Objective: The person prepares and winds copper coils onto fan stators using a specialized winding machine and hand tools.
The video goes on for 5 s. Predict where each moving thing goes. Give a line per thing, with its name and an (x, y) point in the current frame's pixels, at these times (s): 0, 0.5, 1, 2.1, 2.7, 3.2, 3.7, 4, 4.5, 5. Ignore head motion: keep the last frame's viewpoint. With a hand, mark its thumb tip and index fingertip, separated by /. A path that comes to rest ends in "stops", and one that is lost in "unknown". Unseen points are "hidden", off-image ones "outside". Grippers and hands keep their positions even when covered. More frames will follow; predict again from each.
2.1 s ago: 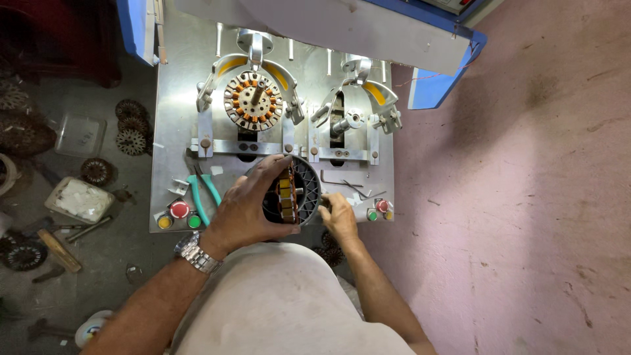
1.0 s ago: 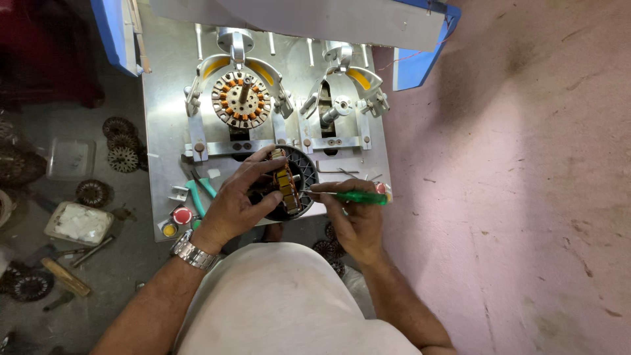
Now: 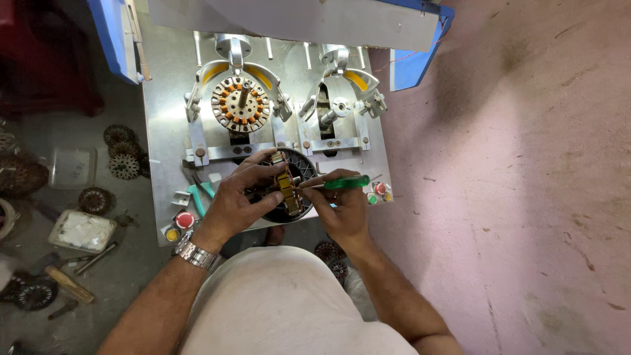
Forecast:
copper-wound stator with shaft and yellow insulation: (286, 184) (285, 184) (283, 185) (278, 184) (268, 183) (262, 184) (287, 167) (280, 181) (293, 164) (294, 162)
green-handled screwdriver: (340, 183) (343, 209) (330, 212) (321, 186) (311, 138) (310, 161) (326, 159) (333, 158) stops
left hand: (279, 199)/(282, 167) (278, 199)/(282, 168) (276, 201)/(279, 171) (287, 218)/(270, 191) (278, 215)/(260, 187) (275, 217)/(260, 197) (295, 192)/(283, 175) (293, 210)/(269, 160) (303, 197)/(286, 129) (278, 183)/(259, 130)
right hand: (309, 191)/(320, 179) (310, 201)/(328, 197) (300, 201)/(312, 200) (294, 188)/(301, 176) (290, 166)/(296, 141) (278, 182)/(287, 163) unknown

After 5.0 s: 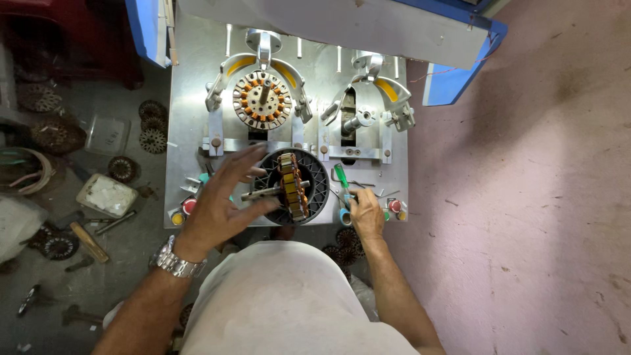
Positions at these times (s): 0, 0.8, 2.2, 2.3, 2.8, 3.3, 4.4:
blue-handled scissors: (345, 209) (348, 211) (350, 218) (354, 219) (349, 211) (310, 221) (344, 216)
small white insulation paper piece: hidden hidden hidden (237, 198) (239, 179) (294, 162) (306, 170)
left hand: (274, 210)/(262, 150) (244, 192)/(236, 169) (239, 205)/(241, 195) (237, 200)/(239, 188) (237, 186)/(234, 174) (291, 169)/(292, 156) (306, 178)/(308, 164)
right hand: (348, 199)/(352, 195) (344, 222)/(347, 213) (350, 233)/(352, 214) (352, 233)/(355, 210) (344, 251)/(346, 195) (303, 269)/(310, 196) (325, 246)/(347, 194)

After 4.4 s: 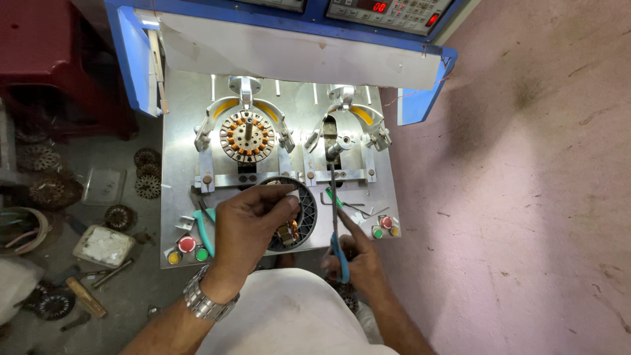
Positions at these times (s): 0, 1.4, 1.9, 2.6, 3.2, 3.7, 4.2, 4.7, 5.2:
copper-wound stator with shaft and yellow insulation: (289, 227) (289, 227) (289, 227) (289, 227) (289, 227) (289, 227) (280, 221) (277, 217) (275, 216)
blue-handled scissors: (335, 235) (311, 240) stops
small white insulation paper piece: (294, 195) (296, 257) (296, 255) (296, 255) (295, 262) (297, 258) (293, 221) (290, 217) (285, 216)
left hand: (291, 202)/(292, 189) (288, 265)/(289, 257) (287, 263)/(289, 254) (290, 267)/(287, 260) (289, 270)/(289, 262) (288, 266)/(289, 258) (275, 236)/(270, 208) (273, 227)/(270, 204) (271, 225)/(268, 209)
right hand: (320, 266)/(336, 214) (300, 264)/(302, 256) (303, 262)/(302, 252) (297, 265)/(297, 246) (301, 271)/(300, 259) (303, 265)/(301, 254) (300, 232)/(297, 218) (295, 224)/(296, 217) (290, 223)/(290, 214)

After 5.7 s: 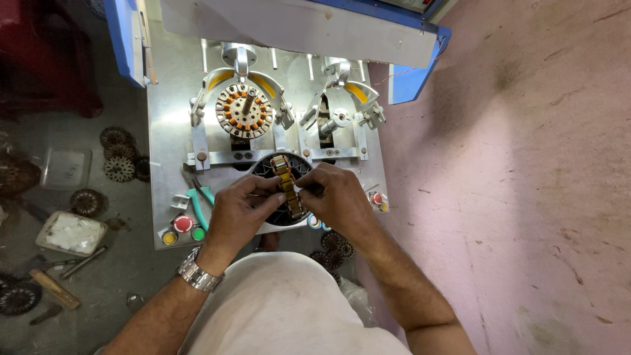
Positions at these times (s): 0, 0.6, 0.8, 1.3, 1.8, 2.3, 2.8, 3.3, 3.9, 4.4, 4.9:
copper-wound stator with shaft and yellow insulation: (288, 186) (288, 188) (288, 186) (285, 187) (285, 189) (286, 191) (288, 188) (293, 190) (300, 196) stops
green-handled screwdriver: (345, 176) (345, 176) (345, 176) (345, 176) (345, 176) (345, 176) (345, 176) (345, 176) (368, 177) (435, 169) (457, 195)
left hand: (281, 198)/(278, 184) (282, 200)/(280, 186) (282, 199)/(280, 186) (278, 199)/(277, 186) (278, 202)/(275, 188) (281, 203)/(278, 191) (280, 198)/(271, 179) (303, 228)/(283, 152) (318, 229)/(289, 162) (309, 229)/(294, 167) (296, 212)/(298, 171)
right hand: (301, 192)/(301, 182) (300, 194)/(298, 186) (302, 194)/(299, 187) (299, 195)/(297, 189) (297, 193)/(297, 188) (295, 195)/(301, 186) (309, 185)/(311, 179) (341, 194)/(347, 181) (342, 192)/(341, 183) (355, 184)/(362, 178) (327, 215)/(346, 204)

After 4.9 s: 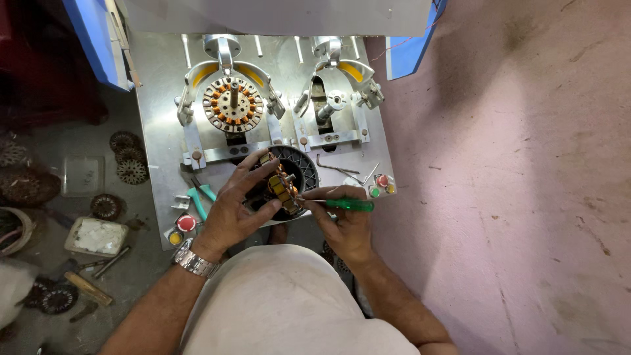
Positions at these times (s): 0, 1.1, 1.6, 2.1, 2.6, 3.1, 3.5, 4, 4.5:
green-handled screwdriver: (343, 203) (343, 187) (345, 203) (333, 200) (335, 193) (324, 202) (318, 157) (315, 172) (362, 155)
left hand: (279, 205)/(276, 162) (277, 208)/(276, 169) (277, 207)/(275, 168) (276, 210)/(275, 171) (286, 220)/(264, 187) (285, 220)/(266, 203) (282, 215)/(263, 202) (281, 217)/(262, 208) (276, 225)/(262, 201)
right hand: (313, 204)/(331, 191) (308, 195)/(326, 180) (308, 201)/(330, 193) (297, 203)/(310, 194) (302, 195)/(315, 184) (292, 197)/(303, 189) (293, 179)/(302, 155) (289, 188)/(298, 167) (326, 171)/(336, 155)

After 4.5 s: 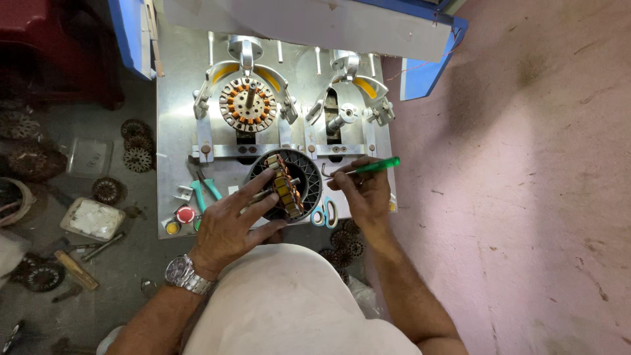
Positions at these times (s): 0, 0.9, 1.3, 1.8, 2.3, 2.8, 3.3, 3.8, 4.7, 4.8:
blue-handled scissors: (324, 208) (324, 208) (313, 208) (317, 211) (320, 214) (353, 212) (356, 217) (352, 215) (329, 203) (327, 204)
small white insulation paper piece: (233, 189) (233, 189) (233, 189) (244, 189) (259, 190) (279, 190) (335, 171) (333, 170) (294, 202) (287, 214)
left hand: (281, 224)/(271, 198) (235, 218)/(227, 205) (192, 222)/(187, 215) (234, 229)/(227, 197) (234, 235)/(235, 231) (278, 197)/(274, 180) (339, 179)/(336, 169) (337, 177)/(335, 168) (292, 207)/(291, 195) (286, 217)/(286, 206)
right hand: (335, 179)/(346, 164) (346, 204)/(347, 200) (310, 216)/(317, 206) (312, 206)/(322, 201) (321, 220)/(326, 202) (344, 243)/(341, 203) (340, 264)/(340, 210) (333, 262)/(338, 211) (322, 214)/(325, 193) (321, 206)/(323, 194)

